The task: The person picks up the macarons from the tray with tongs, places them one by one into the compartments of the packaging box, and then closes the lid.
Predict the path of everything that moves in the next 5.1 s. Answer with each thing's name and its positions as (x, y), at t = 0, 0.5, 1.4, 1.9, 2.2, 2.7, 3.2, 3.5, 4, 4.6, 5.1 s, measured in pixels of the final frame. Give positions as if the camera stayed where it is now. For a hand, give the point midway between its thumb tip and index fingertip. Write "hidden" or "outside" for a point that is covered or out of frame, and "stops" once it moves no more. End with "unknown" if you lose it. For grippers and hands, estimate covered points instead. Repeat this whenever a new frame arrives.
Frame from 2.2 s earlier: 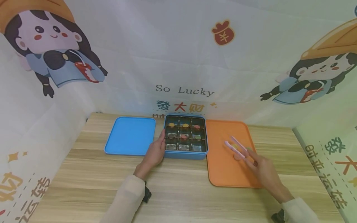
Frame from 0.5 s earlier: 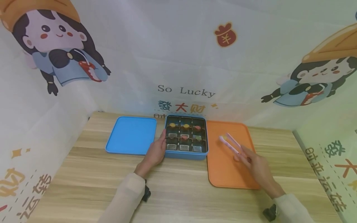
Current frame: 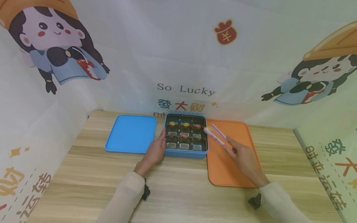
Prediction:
pink plastic tongs: (220, 138) (210, 134) (191, 136) (188, 137) (187, 137) (185, 137) (185, 137) (191, 136) (209, 141) (230, 151) (243, 159)
yellow macaron: (210, 129) (200, 125) (181, 130) (178, 130) (177, 131) (175, 131) (172, 136) stops
right hand: (218, 140) (209, 136) (192, 138) (188, 138) (187, 137) (185, 137) (186, 138) (191, 137) (208, 141) (228, 152) (240, 160)

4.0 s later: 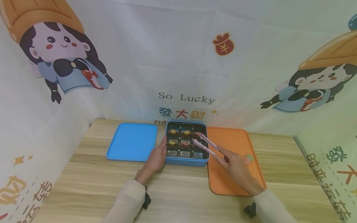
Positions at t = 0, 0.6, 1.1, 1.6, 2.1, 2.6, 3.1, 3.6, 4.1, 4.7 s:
pink plastic tongs: (209, 147) (231, 158) (244, 167) (253, 172) (250, 172) (246, 168) (237, 165) (230, 163) (221, 160) (214, 157)
pink macaron: (238, 164) (238, 164) (238, 164) (238, 164) (238, 163) (233, 160) (224, 156) (217, 155) (208, 153) (201, 151)
right hand: (209, 148) (229, 159) (241, 167) (251, 173) (247, 172) (243, 169) (235, 165) (228, 165) (221, 161) (214, 158)

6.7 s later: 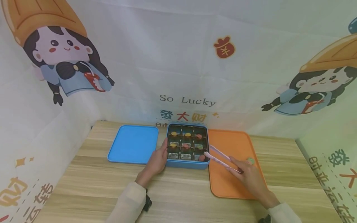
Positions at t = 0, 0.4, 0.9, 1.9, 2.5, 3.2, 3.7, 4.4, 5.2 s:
pink plastic tongs: (222, 159) (231, 159) (248, 161) (261, 173) (257, 171) (245, 165) (237, 161) (220, 156) (207, 157)
pink macaron: (247, 163) (247, 163) (247, 163) (248, 164) (245, 161) (232, 155) (225, 151) (207, 148) (193, 151)
right hand: (221, 160) (229, 161) (245, 164) (259, 173) (255, 171) (243, 167) (236, 164) (220, 158) (207, 158)

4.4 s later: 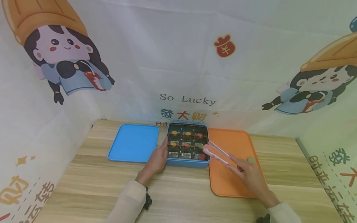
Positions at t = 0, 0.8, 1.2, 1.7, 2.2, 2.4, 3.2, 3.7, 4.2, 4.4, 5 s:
pink plastic tongs: (220, 155) (207, 156) (204, 157) (202, 157) (202, 157) (201, 156) (207, 156) (226, 156) (243, 164) (249, 165) (262, 167)
pink macaron: (207, 147) (193, 150) (191, 151) (188, 152) (188, 152) (188, 152) (187, 155) stops
right hand: (220, 157) (208, 157) (205, 157) (203, 157) (202, 157) (202, 157) (207, 156) (225, 159) (241, 165) (246, 166) (258, 168)

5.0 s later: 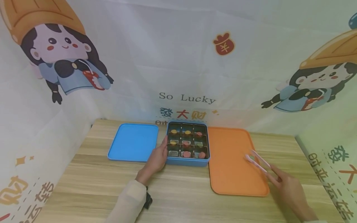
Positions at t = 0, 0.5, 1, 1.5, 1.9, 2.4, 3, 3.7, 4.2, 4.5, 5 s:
pink plastic tongs: (261, 165) (261, 167) (259, 166) (252, 163) (244, 158) (235, 155) (223, 153) (208, 151) (197, 150) (190, 152) (186, 153)
green macaron: (251, 158) (251, 157) (250, 156) (243, 152) (234, 149) (224, 146) (213, 145) (197, 143) (186, 143) (180, 146) (176, 148)
right hand: (257, 166) (258, 167) (255, 167) (248, 164) (240, 160) (232, 158) (222, 154) (206, 152) (197, 153) (192, 154) (188, 154)

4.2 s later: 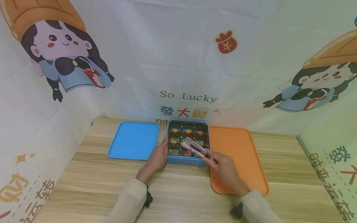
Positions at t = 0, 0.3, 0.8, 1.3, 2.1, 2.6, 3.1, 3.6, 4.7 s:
pink plastic tongs: (197, 149) (191, 151) (187, 152) (187, 152) (209, 140) (228, 145) (227, 155) stops
green macaron: (187, 142) (180, 145) (176, 147) (174, 152) stops
right hand: (198, 152) (193, 153) (188, 153) (188, 153) (209, 147) (224, 150) (225, 156) (223, 165) (222, 166)

